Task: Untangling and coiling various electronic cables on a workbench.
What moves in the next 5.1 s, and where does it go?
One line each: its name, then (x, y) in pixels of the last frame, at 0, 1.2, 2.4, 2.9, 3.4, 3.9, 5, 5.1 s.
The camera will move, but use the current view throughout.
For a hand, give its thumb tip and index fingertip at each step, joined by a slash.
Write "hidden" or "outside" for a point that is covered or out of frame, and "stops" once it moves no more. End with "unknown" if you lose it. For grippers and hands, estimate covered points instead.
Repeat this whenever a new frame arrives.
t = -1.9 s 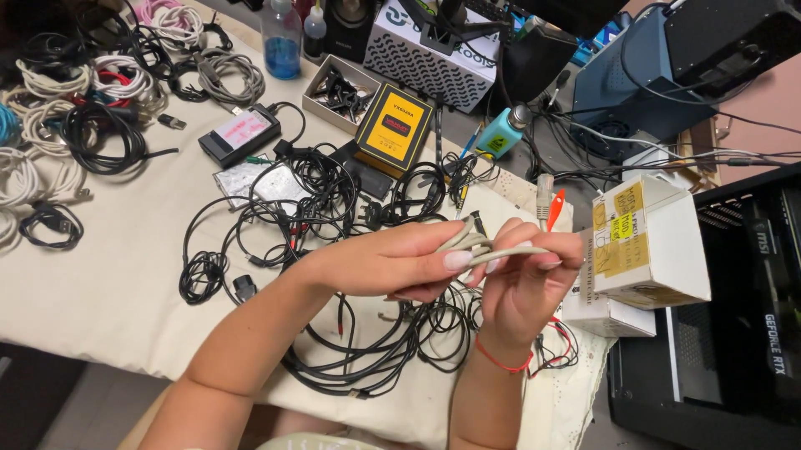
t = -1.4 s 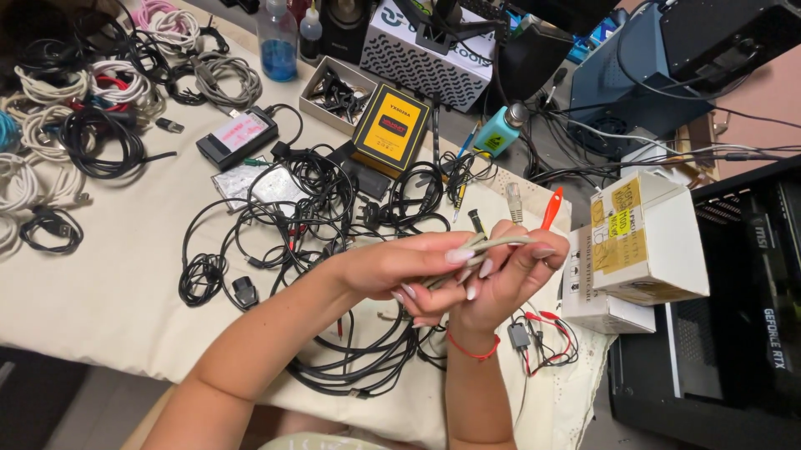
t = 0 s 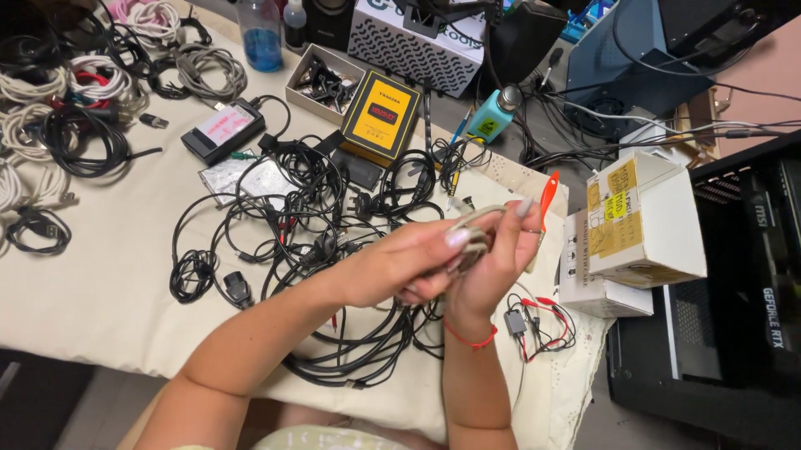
gray network cable: (468, 244) (431, 242) (418, 187) (407, 157) (425, 169) (442, 189) (441, 197) (441, 197)
left hand: (460, 229)/(458, 272) (407, 209)/(399, 252) (392, 143)/(397, 183) (356, 113)/(370, 156) (377, 147)/(387, 186) (421, 184)/(422, 202) (437, 185)/(408, 187) (438, 187)/(407, 186)
right hand: (530, 211)/(508, 219) (463, 230)/(446, 238) (491, 221)/(505, 223) (453, 244)/(445, 226) (443, 200)/(442, 165) (464, 217)/(479, 192) (420, 216)/(454, 180) (416, 219)/(443, 178)

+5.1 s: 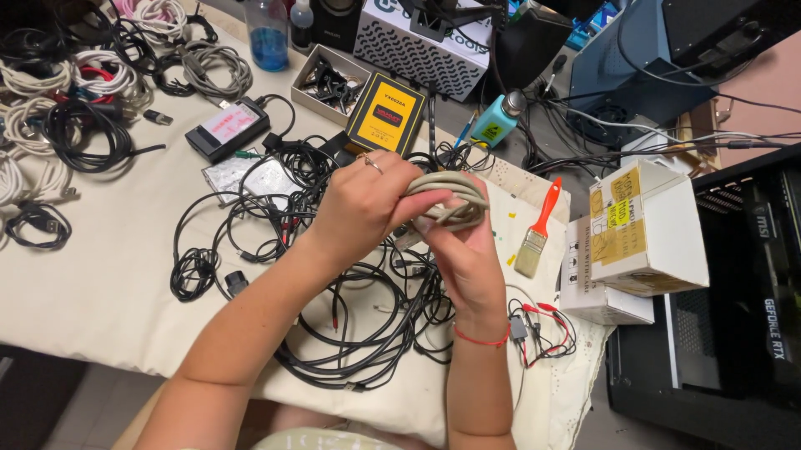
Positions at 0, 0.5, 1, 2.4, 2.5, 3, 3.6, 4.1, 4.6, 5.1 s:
gray network cable: (448, 200) (425, 191) (436, 189) (267, 108) (234, 110) (338, 193) (411, 232) (393, 207) stops
left hand: (446, 190)/(415, 188) (417, 155)/(401, 175) (425, 157)/(415, 195) (256, 110)/(253, 94) (213, 112)/(215, 100) (311, 207)/(324, 182) (401, 216)/(410, 207) (360, 173)/(382, 183) (373, 188)/(385, 168) (369, 178)/(379, 204)
right hand: (422, 222)/(449, 180) (398, 228)/(441, 195) (424, 211)/(454, 175) (477, 182)/(465, 174) (463, 183)/(454, 175) (401, 203)/(440, 146) (483, 205)/(491, 201) (427, 218)/(423, 216) (466, 201)/(448, 209) (600, 213)/(575, 217)

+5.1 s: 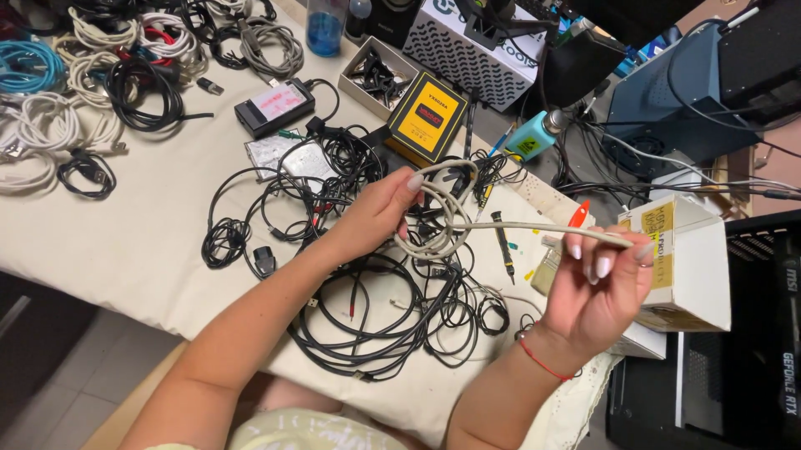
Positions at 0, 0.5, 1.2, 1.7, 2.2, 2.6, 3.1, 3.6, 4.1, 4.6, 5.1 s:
gray network cable: (436, 212) (418, 199) (413, 190) (413, 187) (408, 181) (409, 174) (376, 160) (395, 180) (421, 225) (436, 269) (444, 265)
left hand: (416, 178)/(419, 205) (402, 160)/(402, 191) (378, 147)/(394, 177) (379, 154)/(399, 182) (370, 156)/(379, 165) (359, 142)/(367, 150) (348, 122)/(362, 144) (372, 138)/(389, 157) (409, 174)/(415, 208) (443, 230)/(436, 242) (445, 237)/(441, 230)
right hand: (645, 246)/(619, 246) (748, 345)/(721, 354) (488, 194)/(478, 200) (431, 199)/(415, 201) (397, 203)/(399, 197) (401, 221)/(406, 191) (407, 337)/(384, 327) (442, 404)/(422, 399) (433, 300)/(435, 288) (426, 268)/(435, 246) (439, 274)/(494, 249)

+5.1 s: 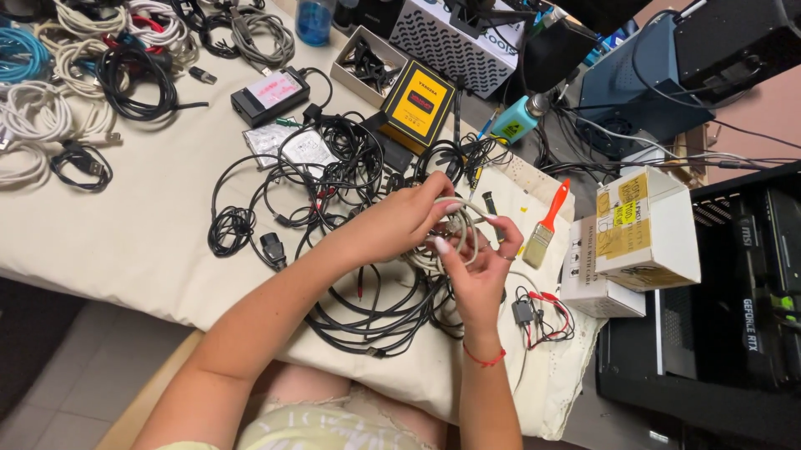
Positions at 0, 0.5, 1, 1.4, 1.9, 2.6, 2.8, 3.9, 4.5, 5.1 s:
gray network cable: (451, 235) (451, 236) (437, 238) (444, 249) (464, 223) (448, 236) (442, 223) (107, 172) (114, 169) (141, 154)
left hand: (454, 206)/(447, 201) (457, 199)/(445, 214) (451, 199)/(440, 211) (454, 222)/(448, 226) (456, 212)/(454, 188) (455, 206)/(468, 199) (443, 205)/(443, 192) (77, 156)/(66, 153) (164, 191)/(127, 142) (233, 176)/(198, 135)
right hand: (445, 245)/(494, 218) (444, 228)/(474, 233) (448, 222)/(466, 213) (491, 207)/(501, 200) (517, 204)/(528, 205) (471, 196)/(465, 224) (462, 195)/(459, 210) (494, 232)/(487, 238) (493, 234)/(484, 239) (508, 235)/(496, 239)

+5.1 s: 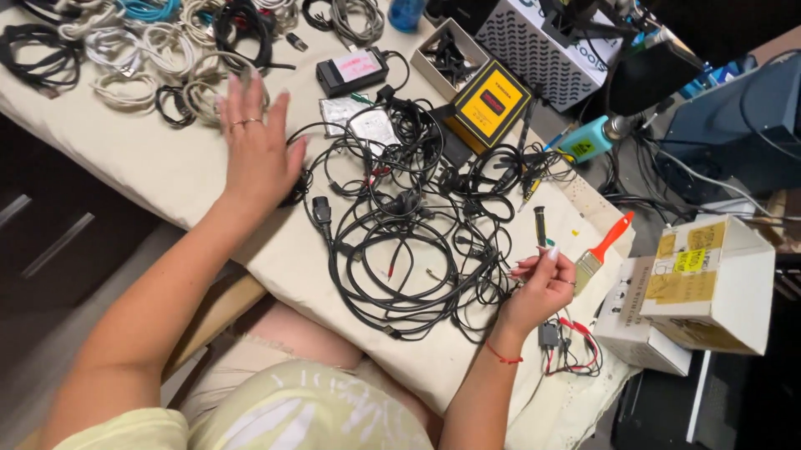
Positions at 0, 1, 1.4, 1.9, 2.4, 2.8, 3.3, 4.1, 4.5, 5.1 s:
thick black cable: (390, 269) (411, 256) (388, 208) (492, 331) stops
short thin black cable: hidden (543, 313) (617, 351) (747, 342) (654, 295) (583, 288) (516, 285) (498, 305) (538, 325) (512, 299)
left hand: (306, 136)/(285, 93) (364, 186)/(386, 174) (331, 71)/(343, 53) (486, 258)/(510, 204) (598, 301)/(593, 307) (529, 205)/(518, 227) (521, 230)/(542, 231) (505, 284)/(564, 286) (504, 328)/(518, 346) (504, 297)/(515, 313)
right hand: (556, 251)/(542, 253) (564, 327)/(563, 323) (687, 372)/(675, 372) outside (748, 294)/(743, 295) (636, 288)/(635, 287) (532, 303)/(557, 287) (474, 311)/(471, 310) (557, 327)/(566, 325) (525, 299)/(514, 286)

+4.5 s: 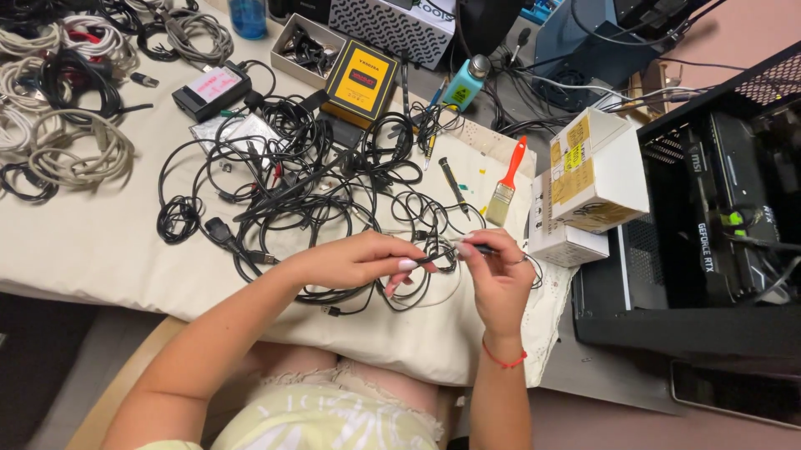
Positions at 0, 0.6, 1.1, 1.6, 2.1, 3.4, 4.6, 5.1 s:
short thin black cable: (441, 250) (414, 236) (416, 229) (409, 243) (421, 245) (402, 227) outside hidden
left hand: (410, 262)/(429, 274) (398, 235)/(416, 246) (402, 224)/(407, 216) (403, 226)/(396, 214) (398, 243)/(394, 226) (378, 231)/(372, 221) outside (181, 140)/(168, 123)
right hand: (459, 246)/(467, 241) (429, 234)/(417, 226) (426, 240)/(424, 218) (419, 258)/(421, 229) (429, 249)/(432, 237) (420, 231)/(417, 218) (356, 243)/(353, 241) (436, 262)/(436, 258)

